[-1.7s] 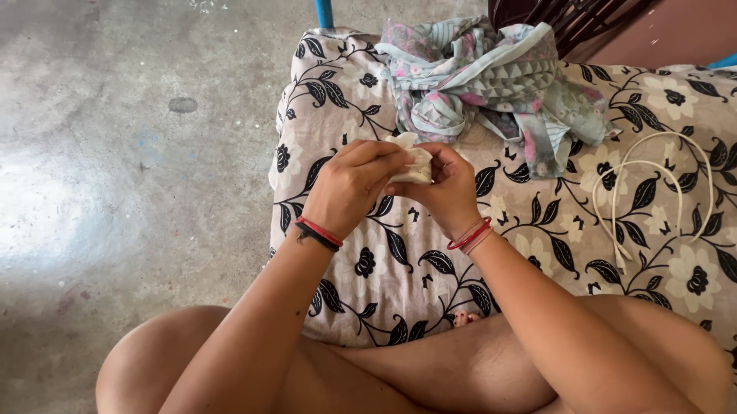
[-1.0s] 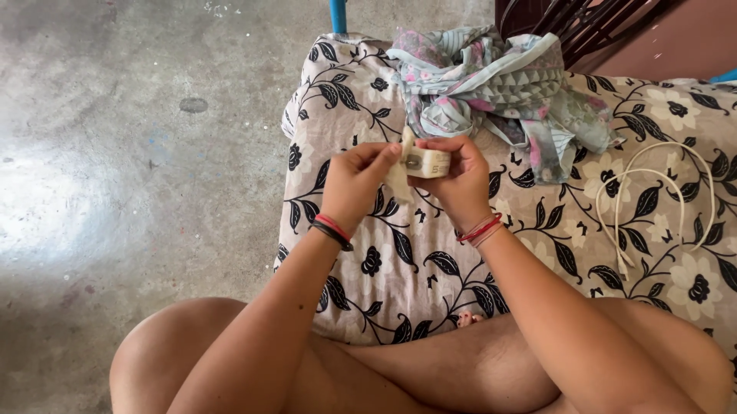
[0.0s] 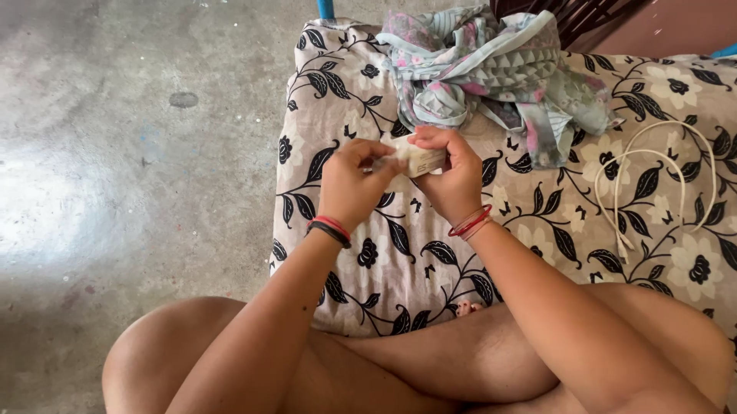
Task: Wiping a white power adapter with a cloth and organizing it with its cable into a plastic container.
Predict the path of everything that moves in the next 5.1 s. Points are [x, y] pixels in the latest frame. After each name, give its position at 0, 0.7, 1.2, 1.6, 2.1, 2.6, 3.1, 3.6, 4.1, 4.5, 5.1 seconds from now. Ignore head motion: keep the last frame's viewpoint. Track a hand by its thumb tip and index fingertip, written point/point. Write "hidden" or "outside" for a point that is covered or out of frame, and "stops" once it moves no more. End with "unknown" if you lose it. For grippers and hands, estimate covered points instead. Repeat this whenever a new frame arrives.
white power adapter: [427, 159] [418, 153] [427, 147] [422, 155] [424, 149] [434, 145] [431, 151] [429, 145] [433, 151] [434, 150] [429, 145]
small white wiping cloth: [400, 153] [392, 161] [397, 143] [397, 155] [400, 146] [402, 143] [395, 143] [374, 146] [396, 142] [398, 141] [384, 145]
left hand: [397, 163]/[389, 155] [392, 157]/[386, 156] [406, 178]/[405, 138] [396, 170]/[397, 163] [397, 163]/[409, 148] [397, 158]/[400, 135] [397, 145]/[394, 137] [375, 146]/[371, 130] [416, 176]/[404, 124] [417, 172]/[404, 126] [414, 161]/[391, 136]
right hand: [399, 163]/[421, 143] [401, 167]/[420, 142] [409, 159]/[428, 137] [402, 170]/[422, 144] [402, 164]/[422, 135] [408, 162]/[423, 126] [406, 166]/[425, 134] [401, 168]/[418, 127] [409, 170]/[421, 131] [406, 171]/[419, 135] [405, 157]/[420, 124]

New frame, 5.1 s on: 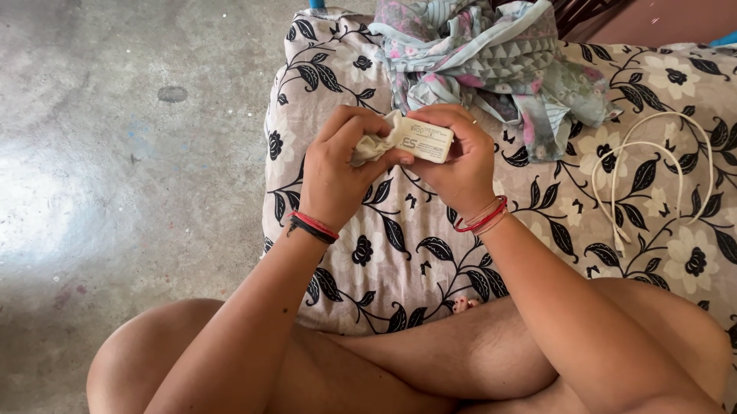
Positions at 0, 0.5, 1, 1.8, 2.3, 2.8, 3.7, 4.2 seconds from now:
white power adapter: [423, 140] [424, 146] [423, 146] [424, 141] [418, 136] [408, 147] [422, 160] [414, 167]
small white wiping cloth: [377, 140] [388, 148] [379, 150] [399, 151] [382, 118] [380, 113] [401, 141] [393, 142]
left hand: [407, 157]/[383, 132] [402, 165]/[388, 137] [421, 172]/[387, 138] [414, 163]/[406, 136] [398, 144]/[392, 116] [383, 141]/[386, 121] [428, 162]/[387, 121] [388, 135]/[377, 137]
right hand: [398, 153]/[413, 118] [399, 158]/[410, 123] [398, 160]/[424, 104] [405, 157]/[413, 119] [401, 153]/[414, 116] [395, 165]/[405, 126] [406, 152]/[422, 137] [392, 168]/[406, 144]

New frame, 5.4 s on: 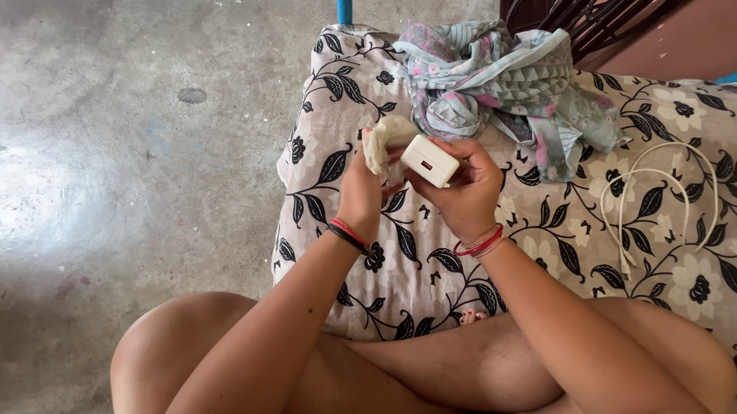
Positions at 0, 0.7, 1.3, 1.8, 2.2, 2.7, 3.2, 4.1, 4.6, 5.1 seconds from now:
white power adapter: [430, 161] [429, 182] [412, 184] [423, 170] [420, 163] [426, 172] [431, 165] [432, 160] [435, 168] [435, 166]
small white wiping cloth: [383, 140] [407, 154] [366, 138] [387, 141] [448, 177] [384, 140] [380, 141] [385, 141] [408, 134] [457, 187]
left hand: [364, 135]/[399, 137] [406, 150]/[399, 155] [345, 124]/[383, 140] [395, 143]/[382, 152] [448, 188]/[433, 176] [399, 141]/[381, 145] [379, 130]/[381, 139] [381, 126]/[391, 137] [413, 146]/[399, 140] [457, 202]/[454, 183]
right hand: [412, 174]/[433, 145] [410, 185]/[423, 171] [396, 197]/[418, 173] [405, 181]/[424, 156] [423, 171]/[432, 160] [408, 184]/[431, 159] [414, 176]/[436, 153] [485, 128]/[418, 133] [478, 128]/[424, 119] [477, 131]/[424, 136]

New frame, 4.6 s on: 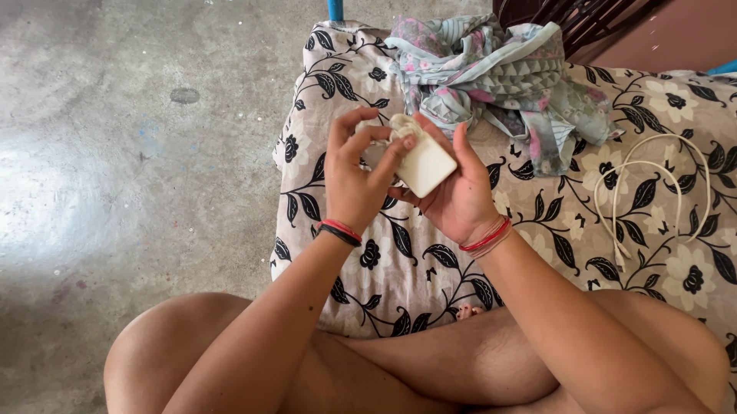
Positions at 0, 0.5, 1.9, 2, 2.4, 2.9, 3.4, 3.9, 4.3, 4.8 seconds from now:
white power adapter: [426, 164] [426, 163] [432, 218] stops
small white wiping cloth: [398, 131] [449, 184] [512, 203] [495, 202] [436, 163] hidden hidden hidden [395, 162] [394, 147]
white charging cable: [651, 183] [651, 183] [651, 183] [648, 193] [641, 227] [444, 192] [533, 158] [529, 168] [507, 173] [509, 171]
left hand: [404, 143]/[390, 137] [449, 198]/[445, 180] [517, 206]/[520, 195] [499, 208]/[503, 197] [424, 178]/[425, 159] [347, 126]/[351, 164] [429, 163]/[403, 157] [407, 136]/[415, 141] [399, 151]/[371, 187] [428, 163]/[403, 169]
right hand: [469, 124]/[414, 115] [469, 127]/[415, 132] [549, 199]/[583, 176] [541, 199]/[579, 185] [444, 169]/[435, 173] [443, 179]/[449, 199] [414, 157]/[418, 172] [416, 162]/[421, 174] [405, 177]/[405, 190] [412, 187]/[406, 183]

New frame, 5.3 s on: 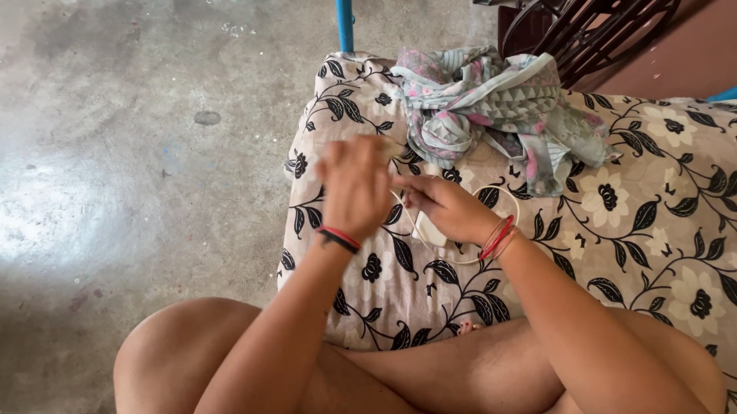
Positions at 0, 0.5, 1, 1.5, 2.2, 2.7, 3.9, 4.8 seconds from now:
small white wiping cloth: [389, 149] hidden hidden hidden hidden [403, 161] [367, 151] hidden
white charging cable: [466, 230] [417, 204] [484, 195] [482, 198] [408, 172] [465, 175] [405, 182] [414, 191]
left hand: [375, 160]/[378, 148] [381, 160]/[369, 197] [390, 163]/[376, 200] [388, 163]/[373, 204] [321, 131]/[328, 144] [390, 178]/[409, 157] [352, 165]/[373, 150] [397, 165]/[372, 196]
right hand: [412, 196]/[400, 188] [422, 190]/[420, 178] [410, 196]/[405, 193] [404, 196]/[404, 193] [456, 169]/[452, 173] [417, 190]/[418, 192] [436, 188]/[431, 189] [423, 185]/[427, 149]

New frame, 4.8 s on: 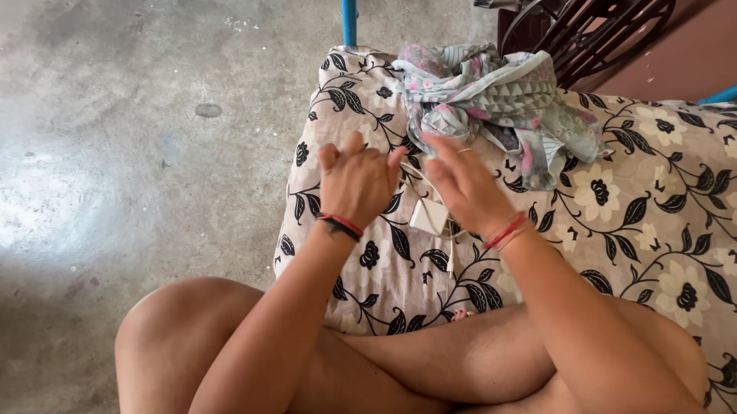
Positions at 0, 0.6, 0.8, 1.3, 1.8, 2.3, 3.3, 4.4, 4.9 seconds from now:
white charging cable: [417, 175] [424, 160] [414, 166] [364, 123] [426, 166] [410, 172] [439, 161] [446, 160] [477, 173]
left hand: [401, 149]/[376, 181] [336, 125]/[328, 157] [363, 119]/[358, 120] [419, 172]/[425, 159] [351, 125]/[343, 154] [393, 144]/[386, 164] [348, 136]/[342, 159] [389, 166]/[353, 163] [333, 166]/[326, 170]
right hand: [426, 167]/[430, 134] [458, 152]/[459, 157] [434, 158]/[432, 160] [422, 179]/[425, 180] [463, 170]/[457, 174] [429, 170]/[428, 171] [455, 165]/[450, 165] [470, 165]/[463, 167] [494, 176]/[487, 177]

